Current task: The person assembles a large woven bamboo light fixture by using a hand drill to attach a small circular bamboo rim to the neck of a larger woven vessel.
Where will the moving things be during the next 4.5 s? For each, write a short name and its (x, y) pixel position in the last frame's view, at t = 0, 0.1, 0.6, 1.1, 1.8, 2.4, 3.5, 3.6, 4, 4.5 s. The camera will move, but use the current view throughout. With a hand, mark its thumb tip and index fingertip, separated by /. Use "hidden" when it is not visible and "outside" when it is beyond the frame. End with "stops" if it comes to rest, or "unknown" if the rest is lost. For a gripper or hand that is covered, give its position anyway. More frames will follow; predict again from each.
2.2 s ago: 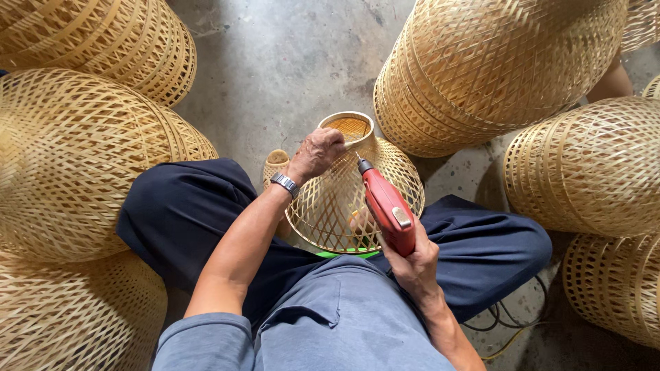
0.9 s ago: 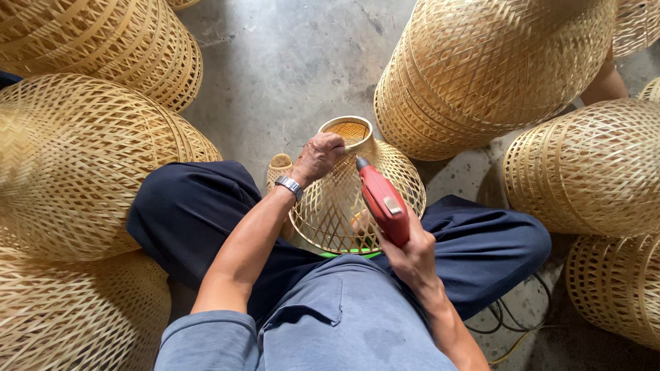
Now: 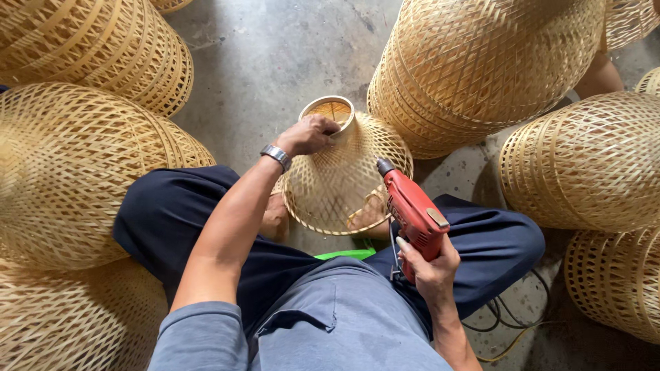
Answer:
red electric drill: (415, 213) (410, 213) (394, 213) (381, 211) (372, 209) (378, 215) (376, 207) (376, 207) (368, 201) (409, 220)
woven bamboo lampshade: (343, 168) (343, 168) (342, 182) (349, 191) (348, 191) (350, 191) (349, 192) (349, 192) (349, 191) (346, 182)
left hand: (335, 141)/(338, 134) (336, 145)/(334, 140) (336, 146)/(328, 149) (333, 151)/(331, 148) (332, 149)/(328, 148) (330, 149)/(329, 147) (332, 152)/(329, 151) (332, 153)/(329, 151) (332, 153)/(329, 152) (331, 153)/(325, 145)
right hand: (402, 243)/(415, 225) (398, 241)/(410, 224) (386, 244)/(399, 221) (375, 240)/(392, 210) (366, 234)/(382, 205) (373, 243)/(393, 214) (371, 235)/(386, 207) (370, 232)/(386, 206) (364, 226)/(377, 199) (397, 256)/(413, 231)

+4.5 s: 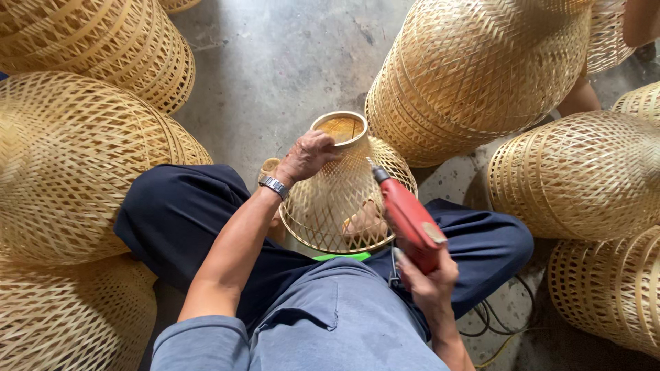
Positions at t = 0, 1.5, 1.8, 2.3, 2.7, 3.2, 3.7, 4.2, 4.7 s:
red electric drill: (411, 222) (427, 248) (434, 245) (434, 243) (426, 242) (413, 236) (414, 230) (414, 229) (419, 226)
woven bamboo lampshade: (346, 185) (551, 33) (516, 46) (511, 59) stops
woven bamboo lampshade: (67, 167) (67, 167) (67, 167) (67, 167) (67, 167) (49, 189) (47, 186) (49, 190) outside
left hand: (337, 155)/(331, 147) outside outside (580, 38)/outside (122, 50)/(110, 33) (8, 158)/outside (6, 174)/outside (10, 176)/outside outside
right hand: (399, 255)/(415, 232) (426, 264)/(419, 257) (432, 262)/(425, 252) (433, 259)/(423, 255) (423, 259)/(415, 254) (410, 253)/(404, 245) (409, 249)/(403, 244) (412, 245)/(407, 236) (417, 245)/(411, 236)

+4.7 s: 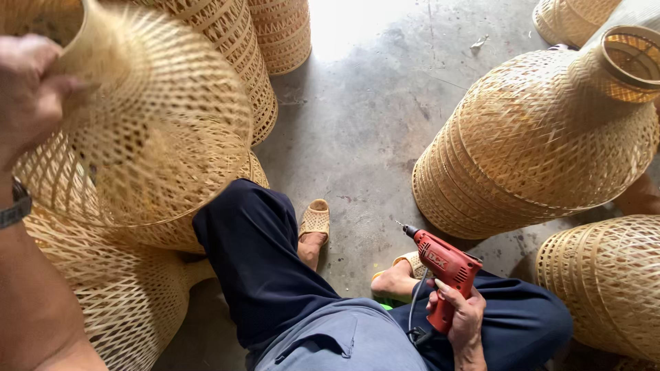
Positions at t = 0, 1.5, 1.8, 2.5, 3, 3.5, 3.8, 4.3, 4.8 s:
red electric drill: (449, 268) (443, 255) (426, 248) (437, 256) (414, 243) (406, 240) (406, 239) (400, 237) (395, 231)
woven bamboo lampshade: (124, 108) (368, 206) (371, 217) (377, 181) (370, 213) (369, 217) stops
left hand: (82, 66)/(78, 76) (373, 183)/(367, 179) (376, 182)/(373, 178) (378, 173)/(376, 170) (377, 183)/(374, 181) stops
right hand: (444, 285)/(439, 276) (427, 284)/(440, 265) (414, 275)/(435, 252) (419, 282)/(437, 267) (404, 268)/(425, 242) (397, 265)/(418, 238) (396, 264)/(416, 237) (391, 259)/(414, 234) (387, 254)/(408, 229)

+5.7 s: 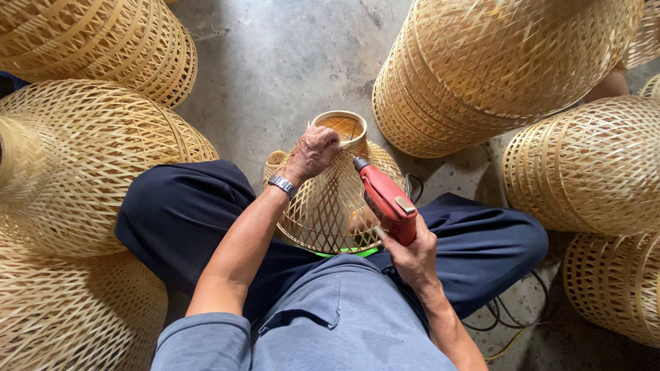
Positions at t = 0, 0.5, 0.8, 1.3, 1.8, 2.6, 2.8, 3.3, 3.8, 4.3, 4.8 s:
red electric drill: (389, 202) (386, 200) (384, 198) (396, 214) (434, 223) (418, 221) (410, 219) (393, 213) (388, 209) (386, 209) (380, 207)
woven bamboo lampshade: (338, 187) (338, 187) (337, 187) (337, 187) (341, 172) (335, 178) (343, 185) stops
left hand: (340, 147)/(335, 144) (339, 147)/(335, 146) (337, 145)/(333, 146) (342, 145)/(331, 146) (360, 124)/(350, 122) (347, 145)/(344, 145) (347, 148)/(348, 147) (343, 147)/(339, 145) stops
right hand: (380, 231)/(393, 207) (378, 228)/(395, 200) (375, 225)/(394, 195) (388, 247)/(402, 219) (419, 252)/(432, 234) (406, 251)/(416, 233) (397, 249)/(412, 228) (383, 241)/(401, 213) (380, 237)/(395, 211) (379, 236)/(396, 209) (373, 230)/(391, 207)

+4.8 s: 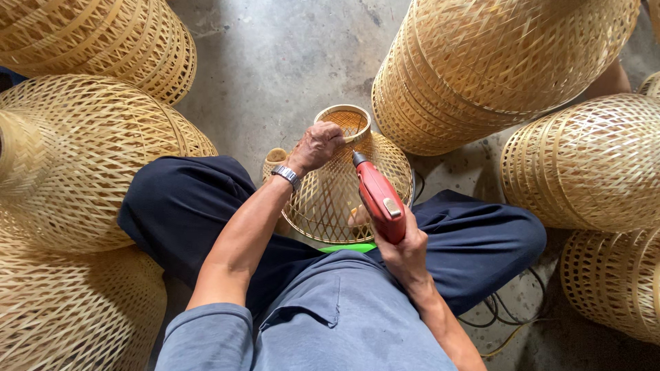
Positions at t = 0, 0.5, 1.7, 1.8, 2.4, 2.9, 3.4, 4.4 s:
red electric drill: (381, 200) (390, 208) (390, 197) (390, 197) (381, 195) (431, 210) (410, 207) (386, 203)
woven bamboo lampshade: (346, 179) (345, 176) (346, 181) (346, 182) (347, 183) (342, 184) (342, 162) (341, 184)
left hand: (343, 141)/(337, 142) (338, 134)/(332, 136) (341, 140)/(333, 137) (341, 139)/(333, 138) (338, 142)/(334, 140) (368, 134)/(350, 133) (336, 146)/(341, 140) (334, 142)/(330, 142)
right hand: (373, 223)/(391, 200) (381, 235)/(400, 209) (380, 223)/(395, 200) (379, 224)/(396, 200) (374, 221)/(392, 190) (415, 239)/(427, 224) (398, 236)/(410, 218) (378, 231)/(395, 203)

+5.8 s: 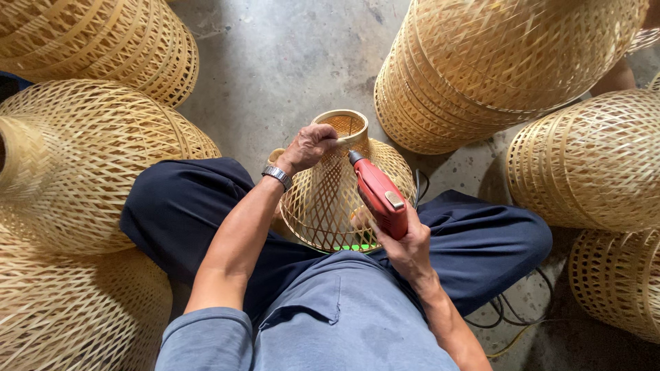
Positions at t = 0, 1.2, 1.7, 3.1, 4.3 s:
red electric drill: (381, 197) (389, 193) (387, 197) (434, 221) (408, 208)
woven bamboo lampshade: (345, 185) (344, 184) (350, 183) hidden (538, 31)
right hand: (373, 223)/(389, 195) (381, 219)/(397, 195) (381, 226)/(393, 199) (427, 246)/(429, 229) (407, 227)/(403, 221)

